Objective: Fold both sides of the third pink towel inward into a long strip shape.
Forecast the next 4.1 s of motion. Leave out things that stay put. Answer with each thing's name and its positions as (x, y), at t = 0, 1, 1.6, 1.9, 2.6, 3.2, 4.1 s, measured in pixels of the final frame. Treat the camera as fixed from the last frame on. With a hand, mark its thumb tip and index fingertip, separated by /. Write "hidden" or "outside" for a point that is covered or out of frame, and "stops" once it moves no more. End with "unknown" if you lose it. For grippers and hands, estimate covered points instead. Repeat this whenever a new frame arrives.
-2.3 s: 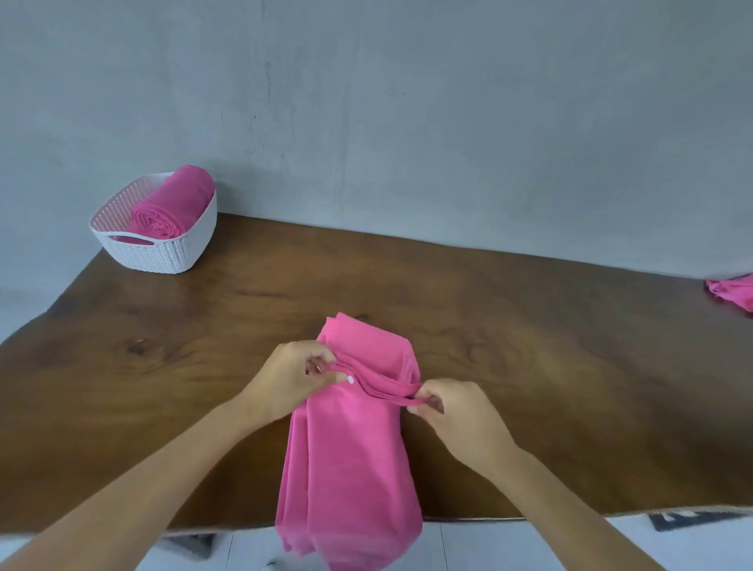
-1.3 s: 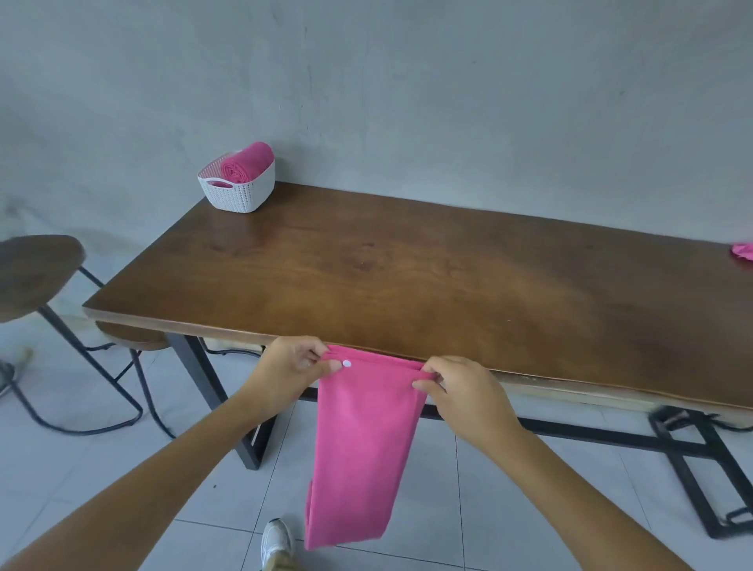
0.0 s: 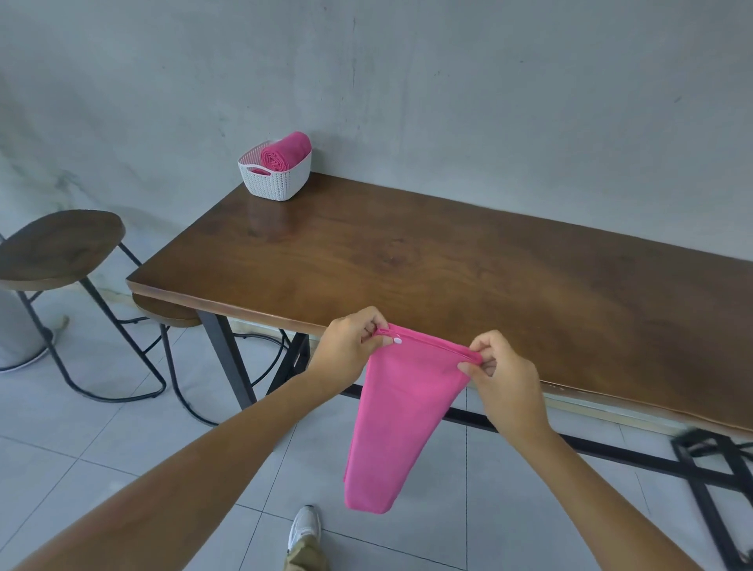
pink towel: (398, 419) (415, 345) (427, 343) (439, 335) (448, 290) (452, 302) (455, 294)
left hand: (397, 342)/(381, 337) (402, 287)/(394, 291) (438, 270)/(428, 254) (453, 276)/(445, 253) (465, 237)/(461, 218) (464, 224)/(458, 210) (476, 256)/(488, 248)
right hand: (462, 367)/(470, 356) (458, 306)/(458, 308) (468, 271)/(468, 273) (475, 260)/(474, 257) (480, 224)/(483, 232) (482, 255)/(488, 266) (494, 347)/(497, 369)

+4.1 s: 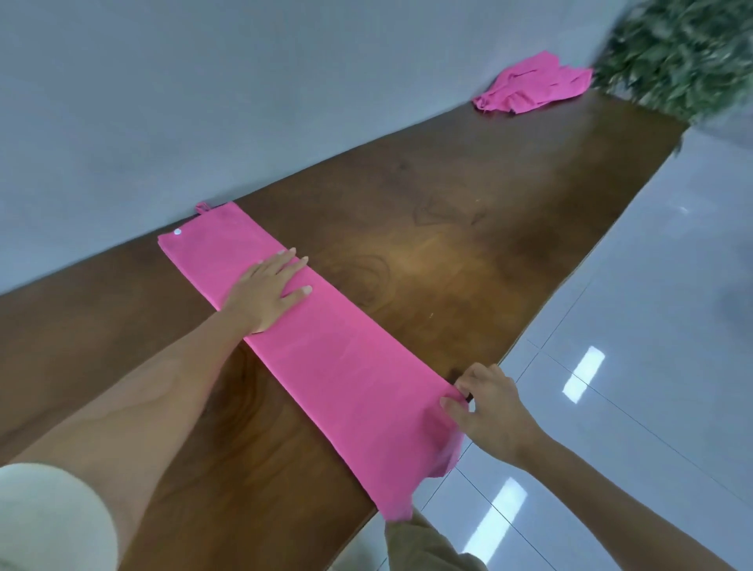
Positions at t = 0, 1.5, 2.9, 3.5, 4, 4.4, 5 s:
pink towel: (335, 359) (354, 300) (351, 291) (352, 297) (357, 294) (313, 311) (324, 307)
left hand: (307, 286)/(302, 258) (368, 295)/(347, 266) (417, 250)/(417, 239) (460, 286)/(458, 283) (442, 273)/(428, 250) (385, 282)/(364, 255) (216, 330)/(179, 303)
right hand: (444, 395)/(466, 413) (406, 236)/(420, 231) (487, 200)/(485, 195) (535, 272)/(522, 261) (507, 255)/(492, 242) (397, 269)/(403, 244) (376, 283)/(377, 251)

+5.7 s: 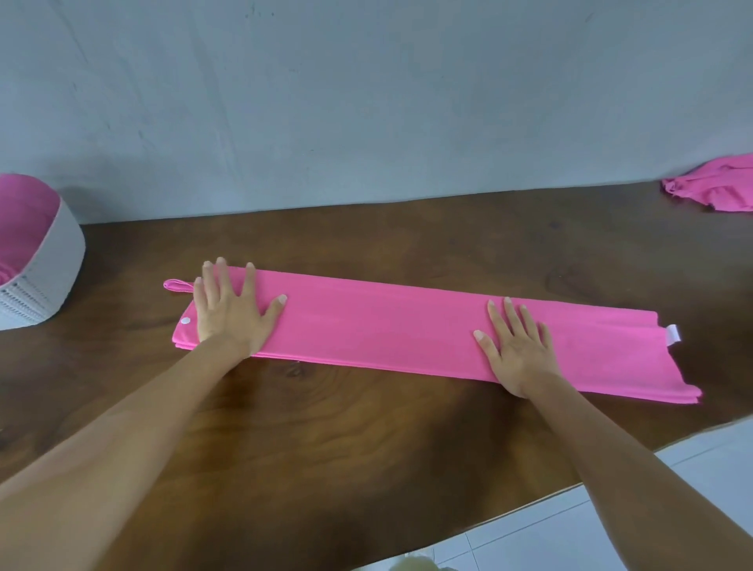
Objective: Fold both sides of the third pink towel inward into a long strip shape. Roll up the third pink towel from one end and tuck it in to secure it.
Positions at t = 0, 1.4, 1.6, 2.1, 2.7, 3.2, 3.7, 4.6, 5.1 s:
pink towel: (418, 331) (449, 327) (452, 326) (470, 331) (487, 340) (545, 342) (629, 327) (640, 329) (651, 325)
left hand: (281, 291)/(248, 264) (498, 327)/(478, 297) (494, 328)/(472, 304) (491, 367)/(455, 346) (518, 439)/(497, 423) (622, 406)/(602, 390) (703, 359)/(667, 358) (682, 360)/(673, 361) (710, 363)/(696, 375)
right hand: (480, 331)/(493, 299) (632, 361)/(622, 317) (637, 359)/(625, 315) (634, 355)/(621, 312) (639, 358)/(620, 316) (644, 365)/(617, 319) (715, 325)/(661, 321) (674, 346)/(662, 339) (671, 349)/(661, 343)

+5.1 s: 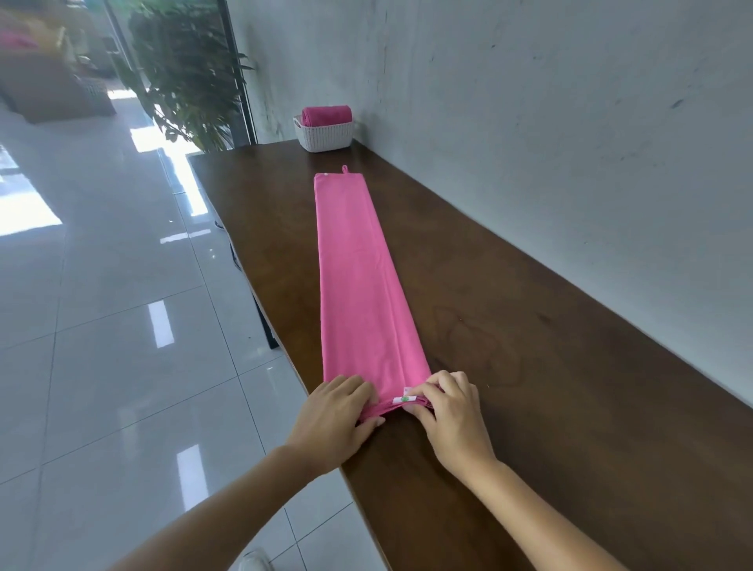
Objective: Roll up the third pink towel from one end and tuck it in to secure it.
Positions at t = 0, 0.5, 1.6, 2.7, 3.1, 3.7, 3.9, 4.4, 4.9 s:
left hand: (388, 416)/(372, 408) (374, 390)/(365, 389) (369, 390)/(361, 398) (356, 371)/(355, 374) (348, 356)/(348, 367) (349, 363)/(344, 364) (348, 354)/(345, 355) (342, 360)/(332, 354) (350, 361)/(338, 354)
right hand: (406, 405)/(409, 393) (414, 389)/(415, 387) (410, 392)/(408, 390) (408, 385)/(412, 372) (403, 362)/(409, 362) (394, 358)/(402, 357) (394, 371)/(400, 353) (391, 361)/(401, 361) (394, 336)/(408, 344)

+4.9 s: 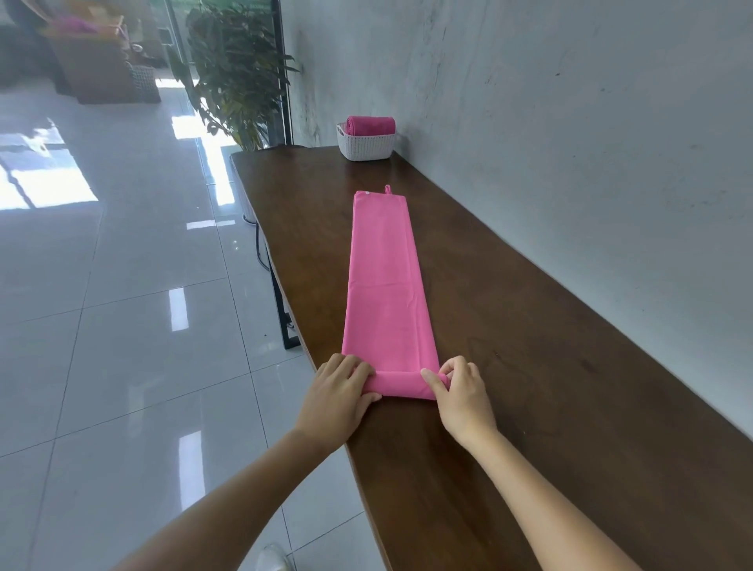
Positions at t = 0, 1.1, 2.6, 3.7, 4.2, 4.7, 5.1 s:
pink towel: (387, 299) (381, 277) (368, 262) (369, 260) (362, 268) stops
left hand: (383, 388)/(369, 378) (373, 358)/(370, 339) (351, 306)/(353, 302) (345, 295)/(341, 288) (348, 291)/(334, 298) (347, 303)/(345, 276) (343, 290)/(343, 288)
right hand: (429, 366)/(442, 375) (422, 330)/(437, 339) (402, 302)/(421, 320) (396, 289)/(402, 296) (396, 297)/(404, 302) (394, 280)/(412, 299) (391, 289)/(396, 287)

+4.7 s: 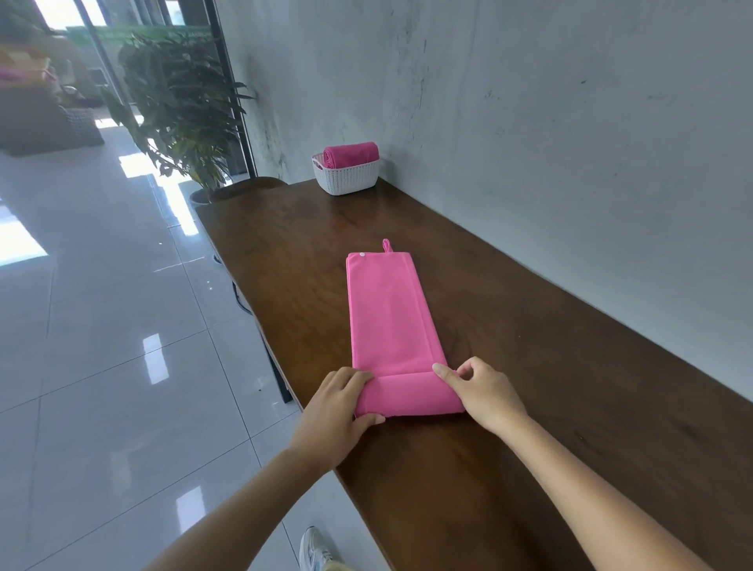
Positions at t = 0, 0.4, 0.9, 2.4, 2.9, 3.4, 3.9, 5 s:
pink towel: (394, 344) (392, 352) (387, 354) (381, 370) (383, 379) (383, 382) (384, 405) (392, 379)
left hand: (387, 408)/(374, 366) (378, 392)/(372, 381) (372, 375)/(364, 361) (362, 378)/(350, 375) (362, 382)/(359, 372) (366, 411)/(361, 368) (362, 397)/(356, 402) (376, 399)/(372, 350)
right hand: (437, 362)/(459, 377) (443, 383)/(442, 371) (434, 367)/(435, 369) (418, 371)/(423, 371) (412, 359)/(444, 393) (415, 370)/(420, 359) (422, 404)/(422, 375) (412, 379)/(422, 351)

